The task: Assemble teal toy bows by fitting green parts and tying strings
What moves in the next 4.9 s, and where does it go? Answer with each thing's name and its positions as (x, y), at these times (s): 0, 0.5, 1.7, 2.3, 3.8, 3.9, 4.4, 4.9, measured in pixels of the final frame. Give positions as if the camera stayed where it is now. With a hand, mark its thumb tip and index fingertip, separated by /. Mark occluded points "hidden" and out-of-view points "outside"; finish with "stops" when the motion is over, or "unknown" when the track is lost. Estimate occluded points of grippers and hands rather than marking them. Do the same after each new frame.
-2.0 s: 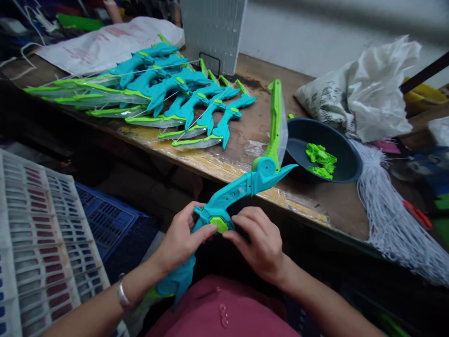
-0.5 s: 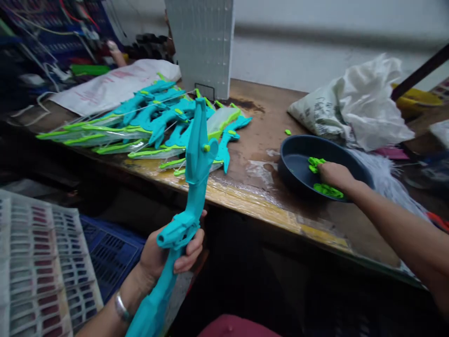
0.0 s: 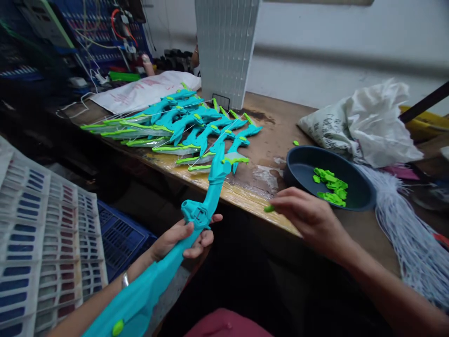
teal and green toy bow: (196, 216) (214, 274) (219, 304) (220, 291) (202, 294) (203, 301) (204, 298) (180, 321)
green plastic cap: hidden hidden hidden hidden (204, 311) (203, 310) (200, 302) (175, 324)
green plastic cap: (269, 209) (223, 282) (220, 308) (220, 299) hidden hidden hidden hidden
white bow string: hidden hidden hidden hidden hidden hidden (302, 262) (242, 329)
left hand: (194, 224)/(221, 220) (224, 293)/(229, 287) (232, 333)/(225, 332) (227, 310)/(216, 302) (214, 306)/(216, 291) (216, 310)/(214, 305) (219, 276)/(229, 280) (194, 302)/(201, 311)
right hand: (278, 208)/(270, 207) (229, 271)/(220, 285) (218, 321)/(222, 298) (219, 306)/(223, 285) unknown

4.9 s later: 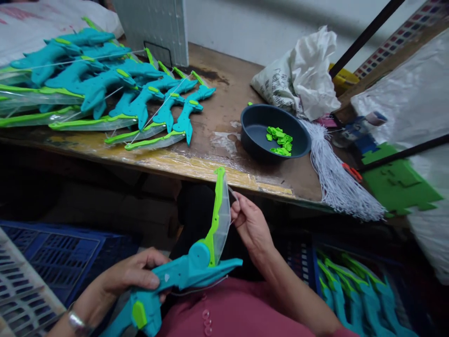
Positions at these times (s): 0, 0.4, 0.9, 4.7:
teal and green toy bow: (145, 309) (159, 295) (166, 289) hidden
green plastic cap: (139, 315) (153, 302) (163, 294) hidden
white bow string: (210, 286) (220, 279) (217, 229) (161, 273)
left hand: (159, 286)/(172, 287) (172, 278)/(180, 268) (185, 269)/(184, 275) unknown
right hand: (236, 197)/(231, 195) (248, 189)/(244, 188) (245, 185)/(241, 188) (28, 293)/(37, 297)

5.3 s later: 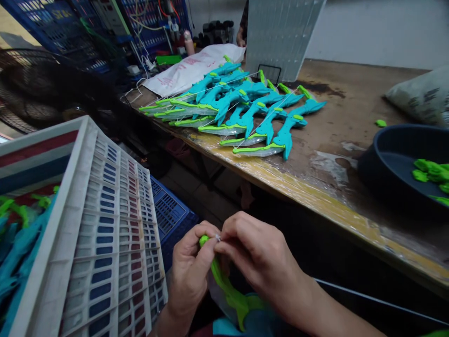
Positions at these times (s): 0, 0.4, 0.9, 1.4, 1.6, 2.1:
teal and green toy bow: (260, 323) (261, 318) (266, 314) (275, 312) (272, 310) (275, 319)
white bow string: (365, 296) (363, 294) (363, 294) (369, 293) (367, 295) (357, 289)
left hand: (216, 237)/(219, 242) (215, 237)/(221, 241) (219, 236)/(221, 243) (222, 234)/(224, 244) (222, 232)/(226, 244) (224, 228)/(225, 240)
right hand: (218, 242)/(225, 252) (218, 238)/(226, 248) (227, 236)/(227, 246) (230, 237)/(232, 243) (233, 234)/(232, 243) (230, 240)/(227, 241)

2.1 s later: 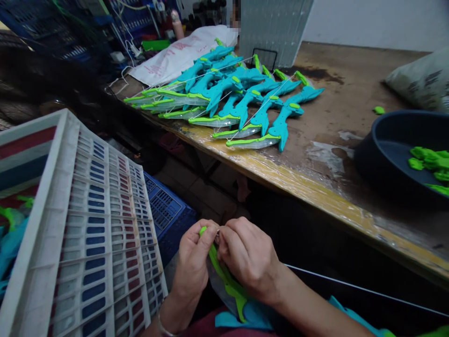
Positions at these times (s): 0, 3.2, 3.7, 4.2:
right hand: (221, 238)/(219, 240) (282, 243)/(272, 241) (440, 149)/(423, 153) unknown

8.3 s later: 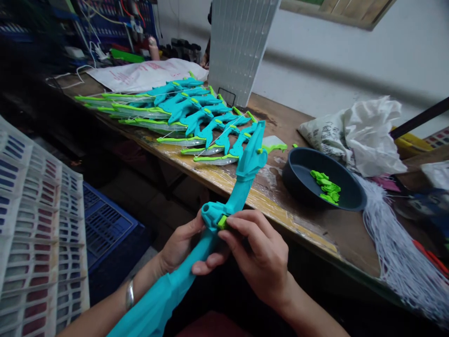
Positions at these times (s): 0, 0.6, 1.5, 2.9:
teal and green toy bow: (216, 217) (222, 227) (241, 282) (219, 240)
green plastic cap: (222, 222) (231, 232) hidden hidden
left hand: (208, 207)/(229, 238) (213, 220)/(230, 246) (244, 272)/(246, 270) (218, 253)/(217, 247)
right hand: (226, 231)/(225, 225) (221, 240)/(215, 216) (248, 305)/(234, 288) (386, 240)/(396, 251)

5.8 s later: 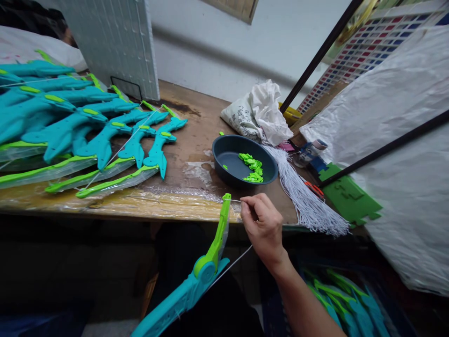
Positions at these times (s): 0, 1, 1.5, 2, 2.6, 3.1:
teal and green toy bow: hidden outside (187, 289) outside hidden hidden
green plastic cap: hidden outside (188, 299) hidden hidden hidden

